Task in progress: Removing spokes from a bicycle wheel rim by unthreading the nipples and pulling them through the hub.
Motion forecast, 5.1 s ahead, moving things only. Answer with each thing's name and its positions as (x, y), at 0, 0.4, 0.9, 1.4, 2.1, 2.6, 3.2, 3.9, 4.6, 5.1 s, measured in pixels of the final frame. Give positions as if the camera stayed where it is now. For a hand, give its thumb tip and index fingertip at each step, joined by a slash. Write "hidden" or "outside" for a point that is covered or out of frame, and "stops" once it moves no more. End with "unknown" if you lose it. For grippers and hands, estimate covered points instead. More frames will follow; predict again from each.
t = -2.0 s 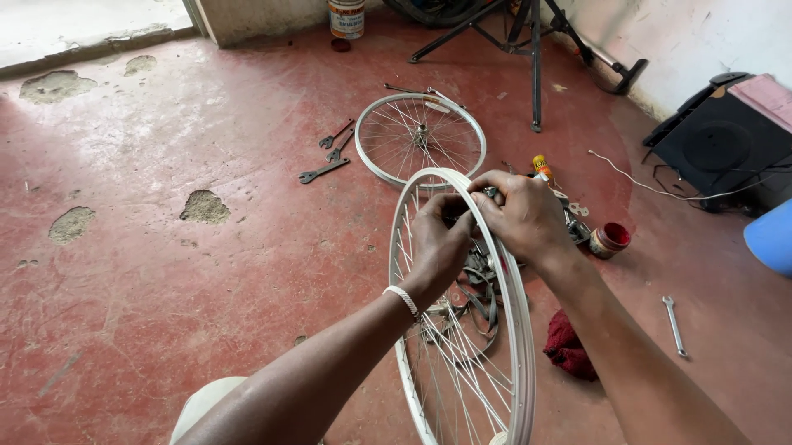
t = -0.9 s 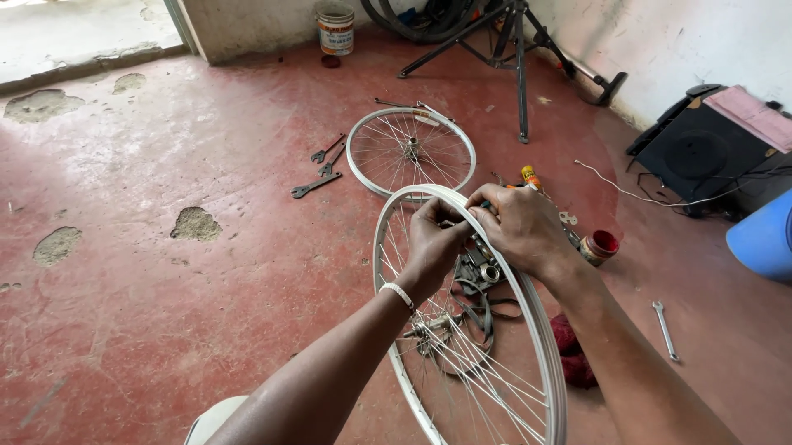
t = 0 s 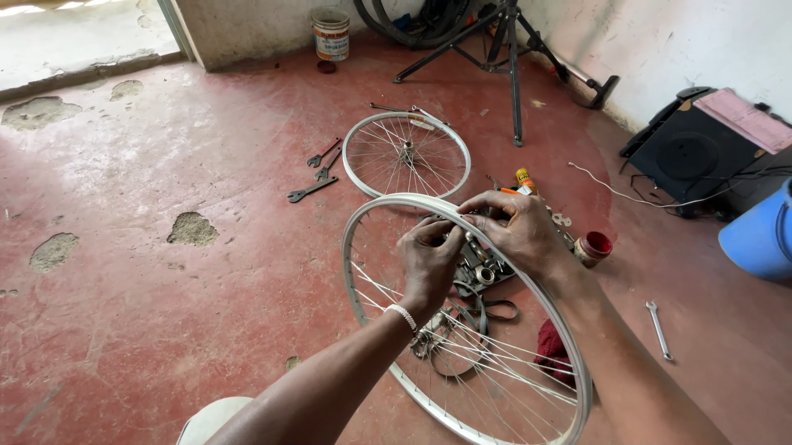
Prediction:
silver spoked bicycle wheel with red sticker: (452, 321) (446, 324) (425, 318) (424, 317) (419, 313) (407, 301) (403, 280) stops
left hand: (462, 229)/(469, 231) (454, 219)/(455, 219) (471, 228)/(473, 221) (491, 230)/(486, 214) (478, 224)/(477, 214) (459, 225)/(476, 211) (447, 204)/(461, 207) (446, 205)/(456, 204) (461, 211)/(464, 204) (462, 232)/(467, 206)
right hand: (465, 222)/(461, 212) (461, 215)/(449, 206) (476, 219)/(478, 218) (493, 221)/(497, 221) (491, 225)/(495, 218) (472, 218)/(478, 215) (473, 206)/(478, 201) (479, 208)/(486, 211) (480, 208)/(488, 212) (486, 208)/(495, 211)

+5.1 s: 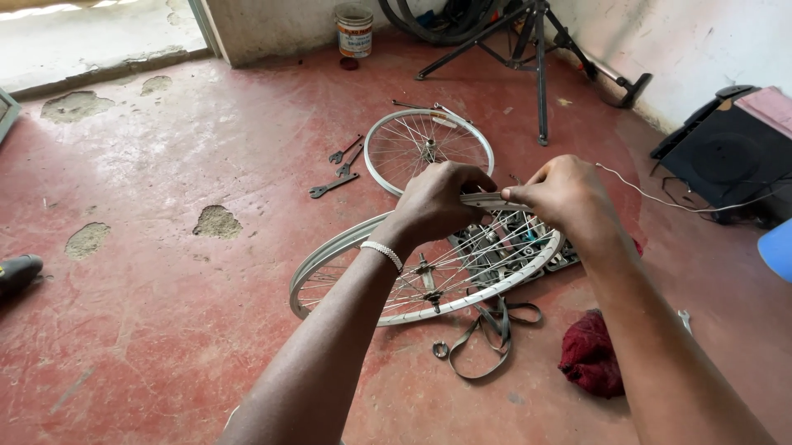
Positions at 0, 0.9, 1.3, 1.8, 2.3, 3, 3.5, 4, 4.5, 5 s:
left hand: (488, 221)/(493, 195) (476, 216)/(491, 189) (475, 215)/(489, 190) (478, 216)/(490, 191) (476, 213)/(489, 188) (472, 211)/(483, 187) (473, 214)/(479, 195) (470, 217)/(477, 197) (468, 218)/(476, 201) (464, 209)/(466, 198)
right hand: (512, 198)/(521, 202) (506, 199)/(508, 203) (510, 201)/(508, 215) (506, 201)/(515, 215) (503, 199)/(513, 203) (503, 199)/(513, 204) (499, 197)/(505, 200) (502, 197)/(507, 202) (507, 197)/(509, 200) (550, 187)/(538, 191)

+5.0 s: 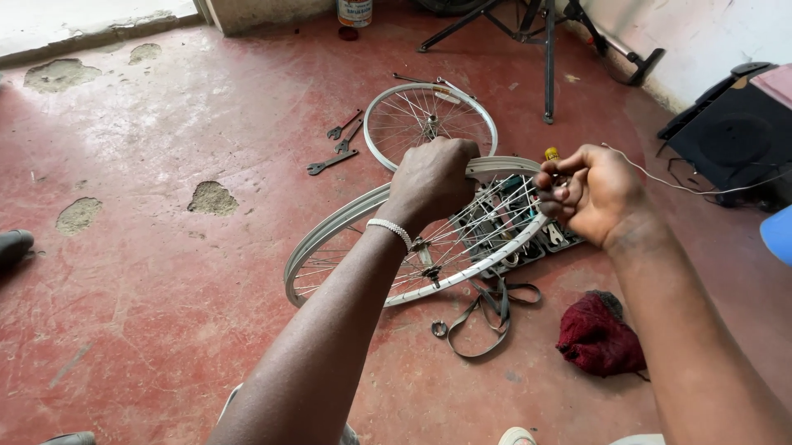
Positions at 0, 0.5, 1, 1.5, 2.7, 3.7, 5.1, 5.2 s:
silver spoked bicycle wheel with red sticker: (422, 247) (425, 247) (424, 249) (406, 239) (428, 253) (454, 275) (445, 272) (445, 274)
left hand: (469, 184)/(472, 173) (469, 186)/(474, 174) (460, 184)/(472, 166) (444, 162)/(448, 131) (428, 206)/(426, 219) (472, 182)/(474, 183) (449, 170)/(442, 167) (447, 173)/(451, 170)
right hand: (561, 161)/(547, 166) (481, 185)/(492, 185) (477, 194)/(482, 194) (442, 227)/(440, 222) (540, 178)/(513, 193) (508, 179)/(503, 207) (472, 173)/(474, 191) (474, 174)/(474, 192)

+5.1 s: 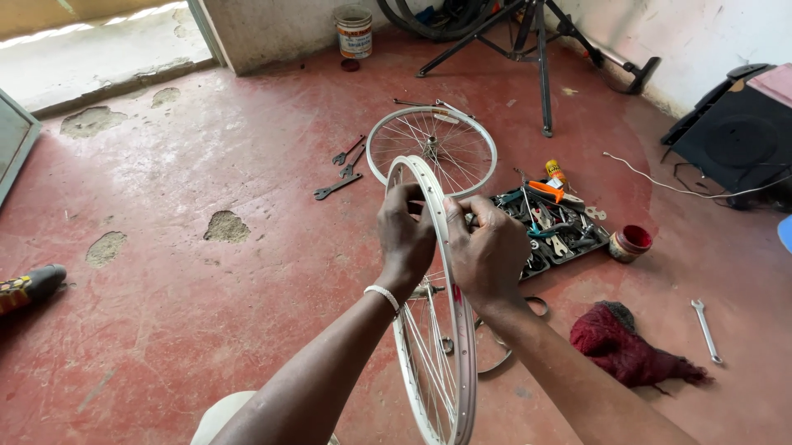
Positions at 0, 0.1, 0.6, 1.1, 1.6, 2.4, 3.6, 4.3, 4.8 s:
silver spoked bicycle wheel with red sticker: (431, 297) (430, 298) (431, 298) (430, 293) (424, 297) (433, 298) (442, 308) (432, 306) (422, 305)
left hand: (432, 197)/(426, 195) (431, 200)/(434, 197) (426, 196)/(414, 202) (430, 193)/(435, 195) (439, 199)/(428, 200) (457, 220)/(460, 219) (471, 249)/(471, 249) (464, 244)/(470, 247) (462, 234)/(472, 234)
right hand: (449, 201)/(452, 217) (451, 202)/(452, 218) (442, 200)/(446, 222) (449, 193)/(452, 213) (444, 195)/(447, 203) (458, 204)/(460, 207) (484, 228)/(483, 220) stops

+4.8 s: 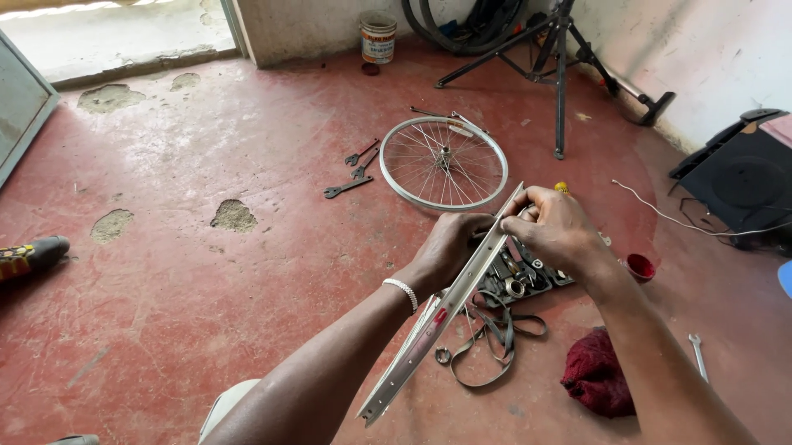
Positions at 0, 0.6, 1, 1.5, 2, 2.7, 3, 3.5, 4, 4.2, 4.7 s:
silver spoked bicycle wheel with red sticker: (443, 307) (451, 307) (468, 308) (475, 306) (467, 307) stops
left hand: (488, 240)/(498, 240) (465, 218)/(477, 211) (481, 194)/(487, 231) (489, 219)/(498, 224) (486, 212)/(477, 223) (484, 215)/(473, 218) (488, 223)/(493, 225) (486, 221)/(494, 216) (488, 219)/(480, 217) (485, 223)/(493, 218) (484, 218)/(478, 222)
right hand: (509, 230)/(509, 224) (542, 208)/(541, 211) (511, 196)/(533, 226) (499, 193)/(508, 226) (490, 198)/(498, 231) (486, 196)/(493, 228) (492, 193)/(500, 231) (493, 194)/(497, 229) (491, 197)/(504, 231) (493, 194)/(506, 230) (481, 199)/(506, 224)

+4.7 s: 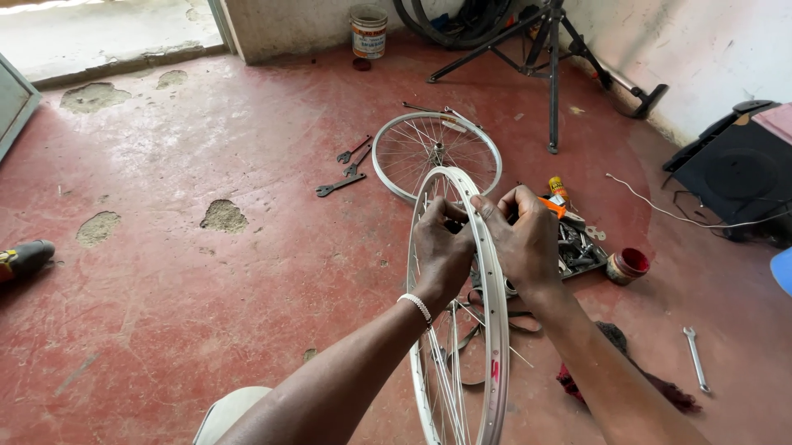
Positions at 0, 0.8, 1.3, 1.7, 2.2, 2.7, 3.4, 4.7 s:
left hand: (476, 217)/(471, 221) (483, 222)/(481, 216) (485, 223)/(492, 225) (484, 215)/(478, 222) (486, 224)/(491, 224) (491, 215)/(480, 215) (486, 226)/(491, 226) (485, 218)/(487, 213)
right hand: (474, 198)/(500, 224) (492, 191)/(490, 196) (493, 214)/(491, 207) (489, 218)/(486, 210) (492, 216)/(492, 209) (489, 217)/(488, 208) (498, 201)/(501, 199) (490, 203)/(499, 209)

